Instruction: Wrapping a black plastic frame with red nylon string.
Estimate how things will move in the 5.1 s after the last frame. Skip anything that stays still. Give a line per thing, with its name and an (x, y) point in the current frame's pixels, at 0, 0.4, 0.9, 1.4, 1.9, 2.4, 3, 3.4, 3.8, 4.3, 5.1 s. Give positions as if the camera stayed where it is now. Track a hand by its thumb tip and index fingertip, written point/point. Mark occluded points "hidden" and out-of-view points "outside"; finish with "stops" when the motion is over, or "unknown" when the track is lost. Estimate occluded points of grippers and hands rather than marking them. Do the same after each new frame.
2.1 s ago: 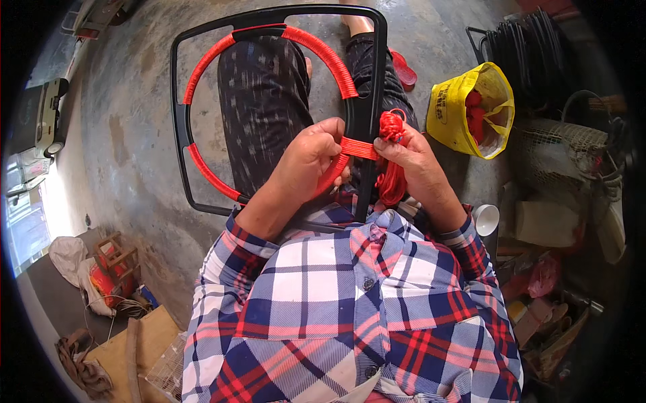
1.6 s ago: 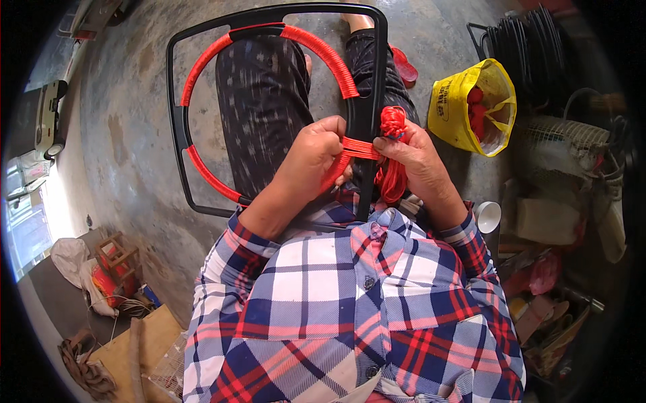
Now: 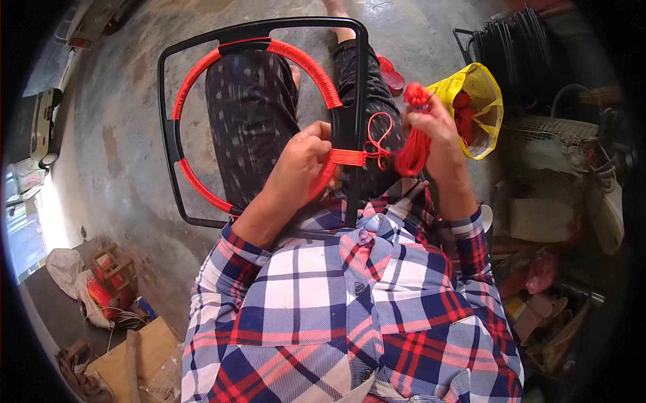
bundle of red nylon string: (415, 131) (348, 109) (327, 116) (519, 179) (416, 153) (551, 168) (374, 167) (324, 135) (386, 171) (453, 150) (412, 164)
left hand: (325, 141)/(339, 137) (313, 130)/(316, 116) (332, 146)/(343, 124) (327, 138)/(335, 123) (340, 151)/(337, 147) (322, 130)/(335, 127) (328, 122)/(347, 124) (321, 138)/(317, 132) (300, 120)/(314, 119) (320, 122)/(338, 114) (330, 135)/(333, 140)
right hand: (410, 116)/(406, 106) (349, 117)/(346, 85) (376, 146)/(374, 125) (554, 160)/(536, 145) (401, 147)/(400, 132) (563, 158)/(557, 154) (365, 148)/(362, 110) (349, 142)/(345, 112) (400, 174)/(402, 166) (461, 123)/(451, 117) (395, 153)/(400, 152)

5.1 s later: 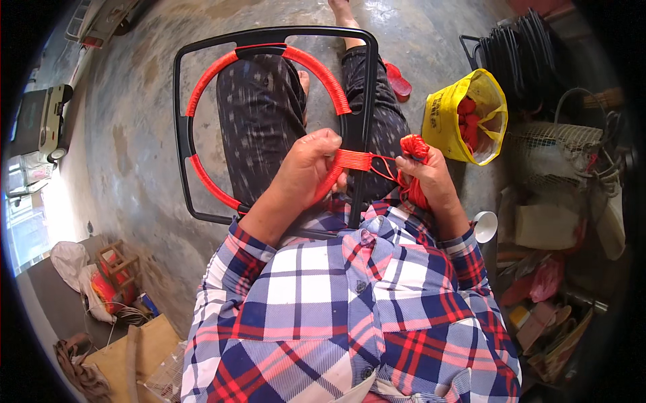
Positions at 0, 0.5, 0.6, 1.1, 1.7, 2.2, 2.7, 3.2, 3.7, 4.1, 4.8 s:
bundle of red nylon string: (415, 169) (490, 186) (482, 174) (350, 108) (402, 126) (494, 160) (439, 159) (442, 165) (469, 153) (383, 167) (328, 123)
left hand: (334, 140)/(338, 145) (325, 138)/(327, 135) (329, 136)/(333, 136) (322, 134)/(320, 115) (338, 147)/(345, 132) (339, 140)/(344, 122) (345, 148)/(336, 141) (337, 137)/(334, 141) (319, 123)/(334, 129) (326, 124)/(346, 130) (331, 144)/(328, 139)
right hand: (398, 158)/(403, 158) (502, 161)/(499, 163) (496, 154)/(493, 155) (357, 122)/(359, 103) (430, 141)/(418, 126) (510, 142)/(503, 133) (430, 153)/(432, 139) (438, 164)/(440, 150) (475, 151)/(465, 130) (371, 167)/(364, 136) (351, 145)/(338, 115)

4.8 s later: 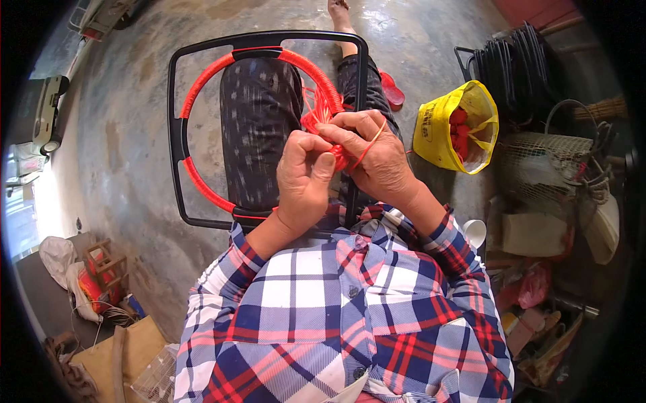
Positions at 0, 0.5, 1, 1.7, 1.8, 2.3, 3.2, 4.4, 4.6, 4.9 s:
bundle of red nylon string: (325, 129) (378, 148) (451, 143) (395, 171) (394, 171) (405, 182) (463, 178) (403, 153) (498, 195) (456, 164)
left hand: (328, 150)/(324, 145) (303, 128)/(319, 134) (314, 124)/(335, 121) (337, 145)/(346, 130) (336, 145)/(345, 136) (330, 146)/(335, 145) (341, 160)/(345, 154) (339, 161)/(348, 143) (335, 157)/(343, 141) (346, 163)/(350, 147)
right hand: (346, 152)/(336, 121) (414, 147)/(409, 140) (484, 135)/(476, 141) (387, 156)/(382, 149) (382, 155)/(380, 156) (399, 170)/(399, 175) (478, 159)/(474, 160) (428, 167)/(421, 154) (515, 196)/(496, 175) (469, 155)/(462, 141)

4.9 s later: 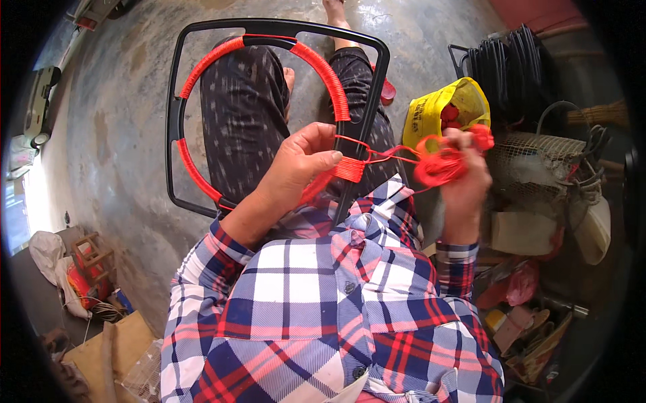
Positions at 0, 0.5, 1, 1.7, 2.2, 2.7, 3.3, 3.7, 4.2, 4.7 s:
bundle of red nylon string: (450, 158) (412, 181) (527, 200) (342, 144) (383, 123) (506, 178) (412, 172) (406, 190) (421, 133) (340, 106)
left hand: (340, 152)/(344, 137) (341, 156)/(336, 153) (329, 143)/(333, 136) (303, 120)/(313, 128) (296, 133)/(308, 134) (302, 114)/(324, 116) (325, 146)/(342, 142) (327, 152)/(341, 150) (326, 139)/(340, 133) (324, 145)/(326, 129)
right hand: (464, 150)/(457, 135) (406, 173)/(405, 156) (543, 192)/(538, 183) (373, 141)/(374, 109) (409, 127)/(405, 115) (522, 168)/(515, 164) (399, 160)/(398, 166) (397, 180)/(399, 187) (409, 123)/(413, 113) (377, 137)/(391, 115)

